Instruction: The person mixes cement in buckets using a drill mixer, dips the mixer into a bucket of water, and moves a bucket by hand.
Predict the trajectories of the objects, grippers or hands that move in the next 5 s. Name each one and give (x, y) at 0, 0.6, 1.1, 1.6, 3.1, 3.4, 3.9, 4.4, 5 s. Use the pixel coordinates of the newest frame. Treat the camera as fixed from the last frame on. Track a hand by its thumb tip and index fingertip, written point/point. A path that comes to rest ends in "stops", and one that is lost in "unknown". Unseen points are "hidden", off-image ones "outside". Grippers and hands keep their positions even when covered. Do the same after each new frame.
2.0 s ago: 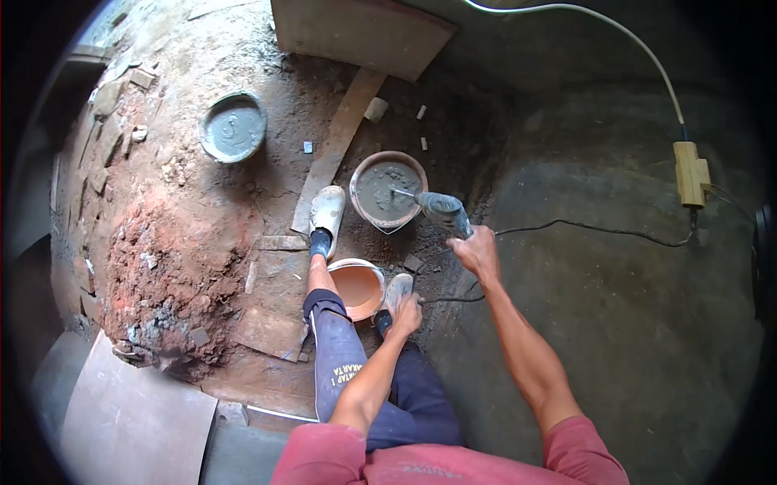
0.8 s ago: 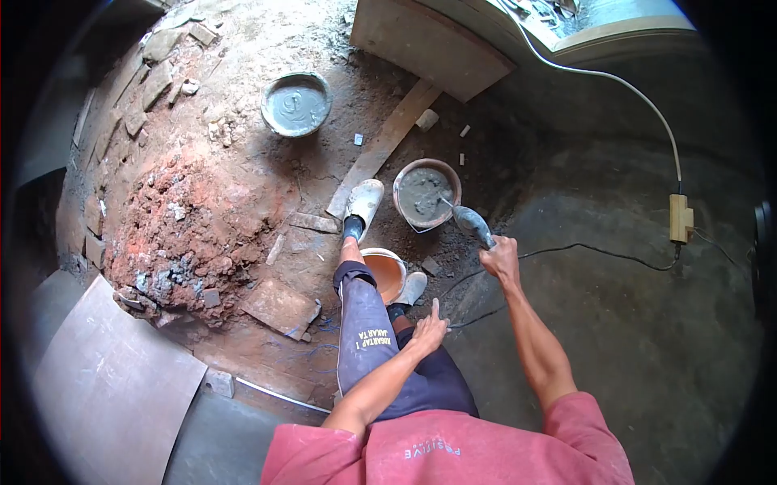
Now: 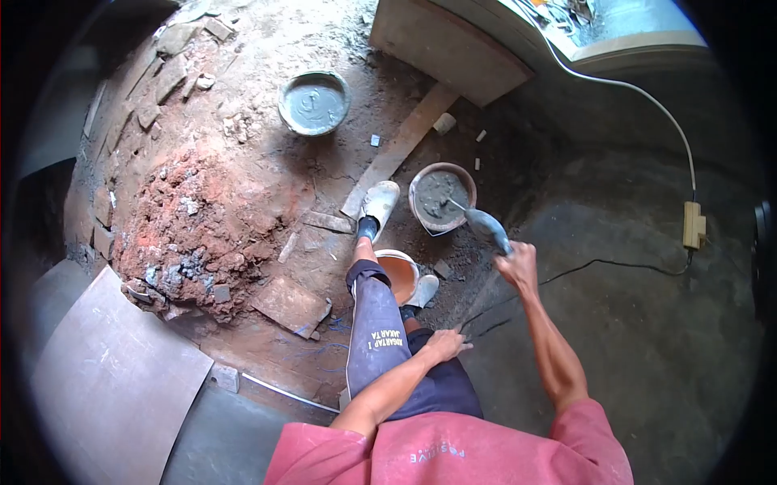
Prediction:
corded drill mixer: (484, 226) (480, 226) (477, 222) (502, 236) (485, 215) (510, 235) (482, 238) (495, 255) (477, 231)
left hand: (470, 343)/(458, 339) (474, 345)/(458, 341) (471, 345)/(454, 342) (476, 346)/(461, 341) (477, 344)/(453, 345) (477, 348)/(455, 350) (466, 350)/(445, 349) (467, 348)/(445, 348) (460, 343)/(440, 343)
right hand: (500, 250)/(505, 246) (491, 254)/(498, 253) (488, 249)/(494, 251) (516, 268)/(523, 268) (492, 237)/(496, 236) (506, 253)/(511, 270) (477, 250)/(485, 254) (496, 281)/(504, 284) (480, 253)/(487, 253)

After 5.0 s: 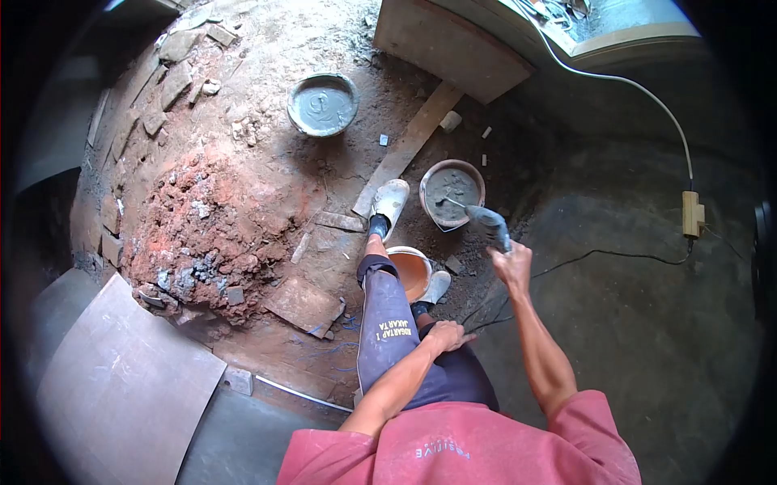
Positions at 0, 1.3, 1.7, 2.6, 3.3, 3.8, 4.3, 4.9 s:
left hand: (474, 334)/(455, 336) (482, 329)/(465, 329) (484, 324)/(474, 323) (484, 318)/(477, 316) (489, 312)/(484, 309) (489, 317)/(482, 316) stops
right hand: (492, 245)/(498, 245) (491, 231)/(500, 230) (499, 233)/(506, 234) (503, 231)/(507, 229) (507, 229)/(511, 227) (511, 237)/(514, 235) stops

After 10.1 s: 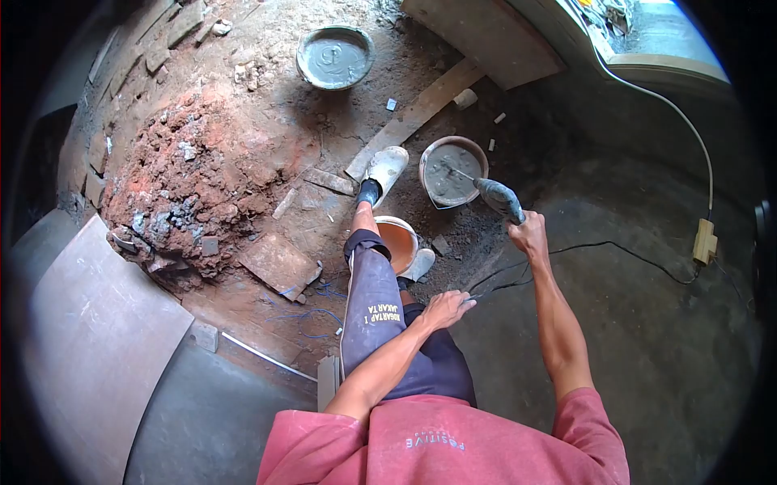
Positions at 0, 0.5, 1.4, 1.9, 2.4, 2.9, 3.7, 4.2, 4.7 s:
corded drill mixer: (499, 199) (499, 199) (496, 203) (494, 202) (487, 216) (486, 210) stops
left hand: (473, 301)/(466, 298) (473, 302)/(464, 299) (465, 285)/(450, 287) (449, 258)/(442, 258) (488, 237)/(483, 233) (512, 223)/(497, 218) (511, 226)/(496, 217) stops
right hand: (510, 218)/(514, 216) (510, 220)/(515, 217) (501, 226)/(505, 225) (492, 227)/(497, 228) (490, 238)/(494, 242) (488, 232)/(498, 239) (492, 232)/(504, 238) stops

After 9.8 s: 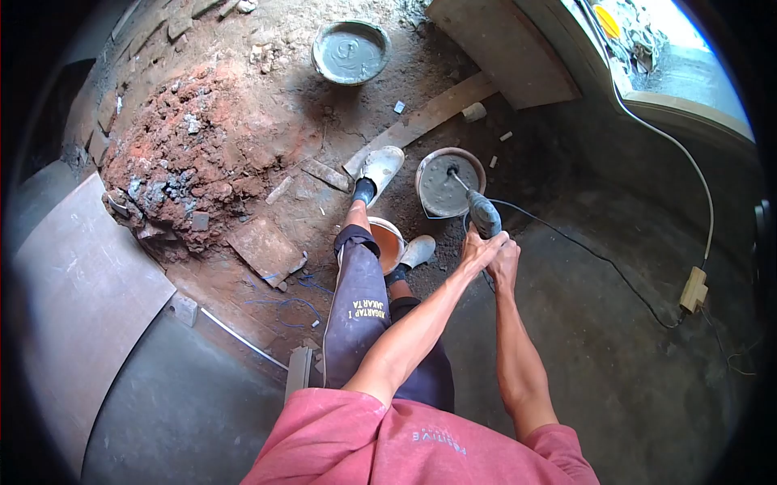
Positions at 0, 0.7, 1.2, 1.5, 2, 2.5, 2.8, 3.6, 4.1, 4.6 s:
corded drill mixer: (483, 213) (493, 227) (486, 235) (477, 237) (468, 223) (481, 210) (490, 213) (482, 237) (474, 220) (491, 219)
left hand: (503, 234)/(488, 219) (510, 247)/(496, 235) (504, 250)/(487, 239) (495, 252)/(479, 241) (489, 235)/(472, 225) (499, 227)/(483, 213) (511, 233)/(492, 221) (502, 252)/(483, 239) (495, 237)/(474, 224) (510, 237)/(491, 225)
right hand: (483, 235)/(492, 240) (491, 249)/(499, 253) (483, 255)/(492, 258) (476, 258)/(485, 262) (468, 245)/(478, 248) (477, 230)/(490, 237) (485, 233)/(500, 243) (478, 256)/(490, 261) (470, 242)/(480, 244) (485, 237)/(497, 247)

